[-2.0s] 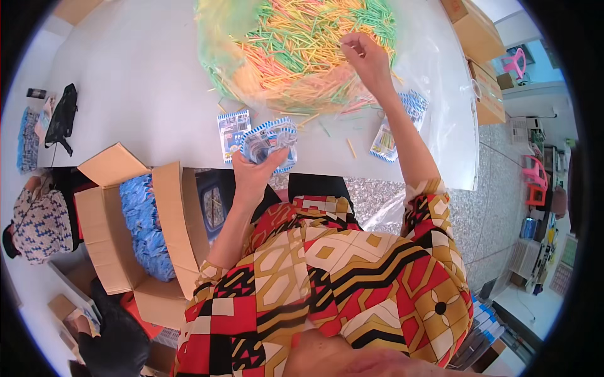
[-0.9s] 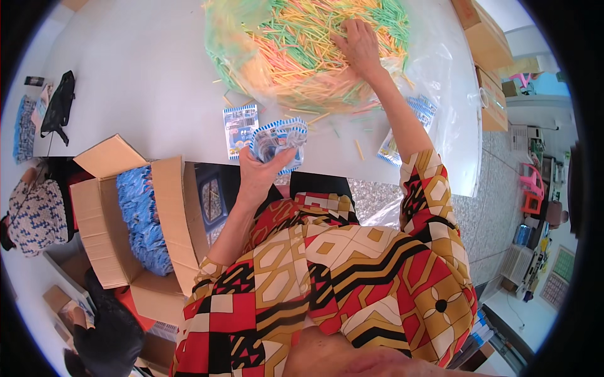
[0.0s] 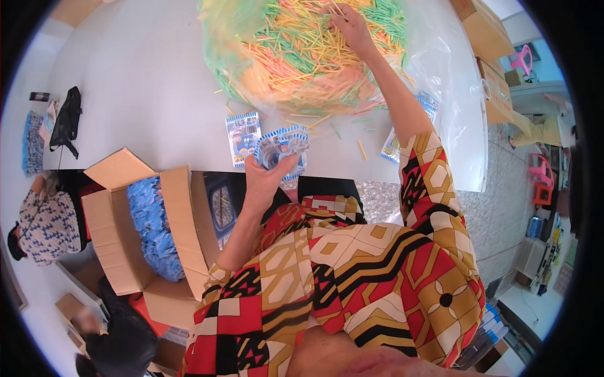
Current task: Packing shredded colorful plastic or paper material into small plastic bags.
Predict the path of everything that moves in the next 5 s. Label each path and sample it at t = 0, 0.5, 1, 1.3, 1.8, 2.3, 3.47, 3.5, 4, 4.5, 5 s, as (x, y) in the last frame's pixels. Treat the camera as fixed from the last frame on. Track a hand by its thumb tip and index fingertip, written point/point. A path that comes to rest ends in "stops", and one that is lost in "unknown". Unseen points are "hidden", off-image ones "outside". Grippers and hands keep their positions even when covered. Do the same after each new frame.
stack of empty blue-striped bags: (273, 149) (270, 149) (274, 150) (272, 152) (286, 153) (298, 155) (322, 139) (320, 140) (296, 146) (299, 148) (302, 147)
small blue-striped plastic bag: (295, 148) (293, 149) (297, 150) (296, 152) (310, 154) (323, 153) (344, 139) (342, 140) (318, 148) (321, 149) (324, 148)
bunch of yellow and green sticks: (334, 13) (351, 25) (331, 28) (340, 34) (345, 133) (361, 131) (349, 107) (350, 108) (351, 121) (351, 122) (348, 127)
left hand: (294, 159)/(287, 143) (293, 158)/(287, 142) (296, 158)/(292, 145) (297, 161)/(293, 147) (306, 163)/(303, 150) (316, 166)/(314, 157) (339, 150)/(339, 142) (337, 151)/(337, 141) (316, 154)/(313, 142) (319, 157)/(316, 143) (322, 156)/(319, 143)
right hand: (332, 16)/(330, 2) outside (326, 17)/(321, 24) (339, 20)/(335, 31) (333, 131)/(336, 129) (364, 91)/(355, 98) (353, 92)/(346, 103) (352, 93)/(346, 104) (331, 120)/(334, 122) (331, 122)/(334, 106) (328, 123)/(328, 116)

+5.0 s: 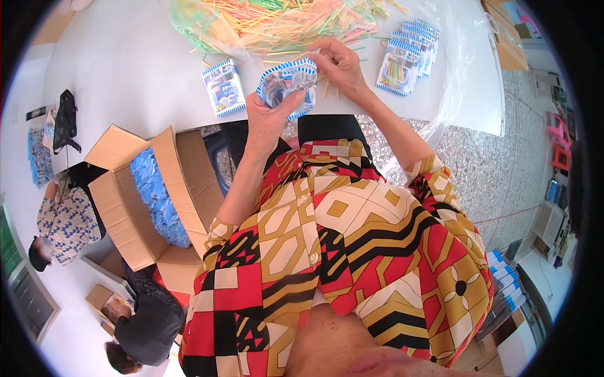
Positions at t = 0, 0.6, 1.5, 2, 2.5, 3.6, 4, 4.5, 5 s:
stack of empty blue-striped bags: (277, 85) (287, 88) (293, 91) (294, 91) (294, 92) (293, 98) (292, 93) (288, 90) (272, 82)
small blue-striped plastic bag: (304, 83) (314, 84) (326, 85) (328, 86) (324, 87) (319, 87) (319, 87) (316, 91) (300, 79)
bunch of yellow and green sticks: (334, 60) (348, 63) (336, 62) (344, 60) (340, 65) (340, 61) (333, 73) (325, 77) (310, 57)
left hand: (302, 91)/(297, 78) (307, 96)/(306, 87) (312, 98)/(312, 90) (314, 100)/(313, 94) (313, 99)/(313, 93) (313, 104)/(314, 96) (314, 98)/(313, 89) (314, 98)/(313, 86) (297, 90)/(295, 79)
right hand: (310, 58)/(310, 51) (324, 59)/(324, 47) (346, 5)/(308, 13) (358, 3)/(321, 6) (370, 11)/(338, 14) (367, 6)/(340, 6) (358, 31)/(325, 28) (356, 45)/(324, 40) (335, 34)/(313, 25)

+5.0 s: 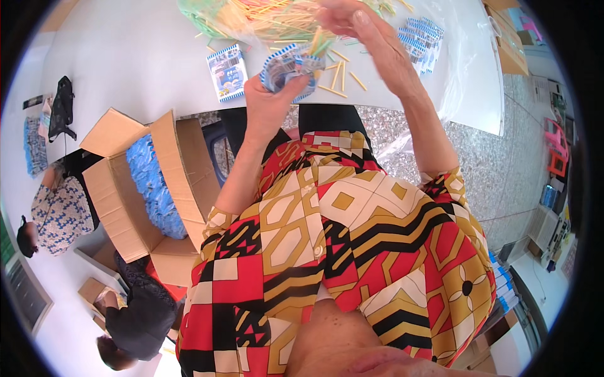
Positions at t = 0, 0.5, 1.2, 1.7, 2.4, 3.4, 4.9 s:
stack of empty blue-striped bags: (279, 69) (266, 71) (274, 76) (291, 76) (280, 75) (298, 72) (273, 79)
small blue-striped plastic bag: (308, 68) (297, 69) (298, 72) (317, 74) (307, 75) (400, 71) (404, 65)
bunch of yellow and green sticks: (318, 47) (303, 45) (310, 53) (327, 60) (317, 56) (402, 72) hidden
few yellow sticks: (338, 74) (335, 75) (331, 72) (340, 39) (324, 51) hidden hidden
left hand: (304, 77)/(302, 67) (291, 77)/(289, 66) (297, 82)/(294, 71) (309, 84)/(308, 71) (305, 82)/(304, 68) (304, 74)/(312, 72) (300, 86)/(295, 77)
right hand: (346, 25)/(325, 16) (334, 89)/(343, 69) (343, 67)/(340, 61) (344, 42)/(336, 37) (335, 61)/(319, 46) (413, 62)/(416, 56) (320, 67)/(316, 46)

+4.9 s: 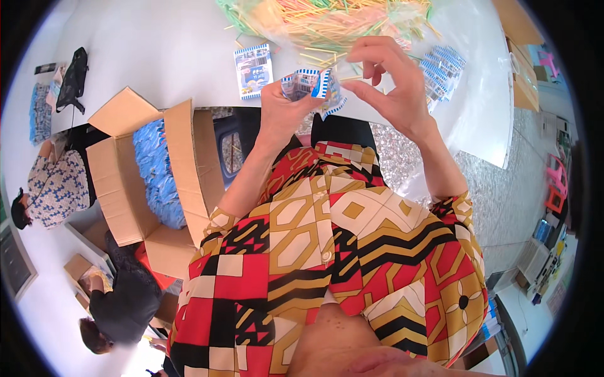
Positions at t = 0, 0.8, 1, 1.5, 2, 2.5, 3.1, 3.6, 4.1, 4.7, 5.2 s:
stack of empty blue-striped bags: (300, 85) (307, 89) (309, 89) (304, 87) (285, 93) (281, 94) (278, 96) (281, 98) (274, 97) (271, 95) (265, 97)
small blue-striped plastic bag: (330, 93) (341, 88) (339, 86) (335, 87) (319, 87) (311, 89) (307, 90) (308, 94) (302, 92) (300, 90) (293, 93)
left hand: (326, 96)/(322, 87) (332, 99)/(332, 94) (331, 95)/(332, 90) (327, 97)/(325, 91) (315, 99)/(309, 88) (309, 99)/(305, 89) (304, 100)/(300, 88) (305, 104)/(298, 85) (300, 100)/(295, 84) (297, 100)/(293, 84) (289, 104)/(282, 84)
right hand: (351, 82)/(351, 61) (345, 78)/(344, 72) (345, 81)/(339, 67) (350, 91)/(342, 74) (389, 0)/outside outside outside outside outside outside outside

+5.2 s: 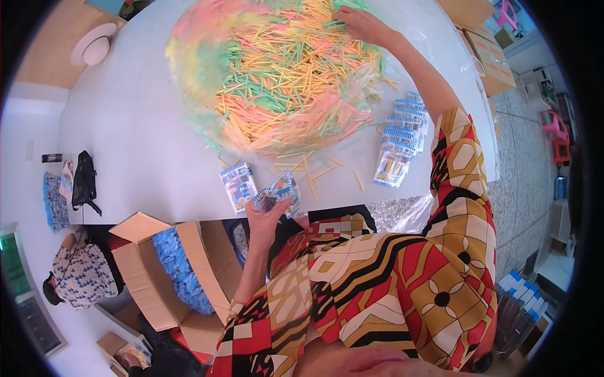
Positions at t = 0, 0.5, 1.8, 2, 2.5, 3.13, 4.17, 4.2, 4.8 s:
stack of empty blue-striped bags: (266, 201) (263, 200) (271, 199) (274, 198) (269, 199) (266, 197) (256, 162) stops
small blue-striped plastic bag: (287, 191) (284, 192) (292, 192) (296, 192) (290, 195) (288, 193) (277, 158) stops
bunch of green sticks: (337, 21) (328, 21) (325, 140) (308, 164) (299, 185) (295, 180) (271, 137) (270, 136) (271, 142)
left hand: (286, 202)/(276, 186) (285, 202)/(277, 186) (289, 200)/(287, 195) (292, 200)/(291, 197) (292, 202)/(291, 196) (288, 201)/(287, 192) (276, 165)/(275, 156) (276, 163)/(274, 154) (271, 162)/(270, 153)
right hand: (344, 30)/(336, 19) (337, 24)/(330, 20) (329, 137)/(324, 132) (316, 162)/(310, 155) (310, 187)/(307, 187) (306, 181)/(303, 176) (265, 131)/(259, 125) (262, 126)/(255, 121) (276, 136)/(272, 131)

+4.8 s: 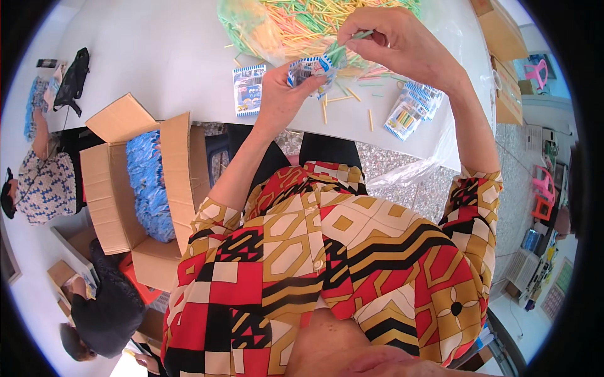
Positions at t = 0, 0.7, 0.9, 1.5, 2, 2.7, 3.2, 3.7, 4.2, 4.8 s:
stack of empty blue-striped bags: (302, 72) (282, 77) (281, 80) (288, 85) (291, 83) (307, 88) (330, 77) (327, 82) (336, 96) (331, 89)
small blue-striped plastic bag: (325, 74) (307, 80) (307, 84) (314, 87) (322, 85) (366, 98) (355, 91) (353, 88) (359, 93) (361, 98)
bunch of green sticks: (337, 53) (309, 57) (309, 61) (315, 71) (323, 71) (366, 98) (355, 94) (353, 90) (361, 93) (360, 101)
single yellow stick: hidden (327, 88) (323, 87) (339, 55) hidden hidden hidden hidden hidden hidden
single green stick: hidden hidden hidden hidden hidden (398, 95) (386, 84) (407, 82) (385, 95) hidden
left hand: (322, 78)/(321, 70) (303, 83)/(303, 75) (303, 86)/(303, 78) (308, 91)/(310, 83) (310, 90)/(311, 84) (328, 98)/(327, 92) (348, 87)/(343, 81) (341, 87)/(339, 78) (340, 94)/(350, 85) (346, 94)/(345, 86)
right hand: (358, 41)/(352, 36) (346, 82)/(338, 71) (333, 96)/(317, 91) (349, 49)/(342, 41) (344, 72)/(335, 63) (378, 93)/(374, 88) (368, 82)/(363, 78) (394, 81)/(385, 79) (376, 101)/(402, 120) (407, 76)/(399, 77)

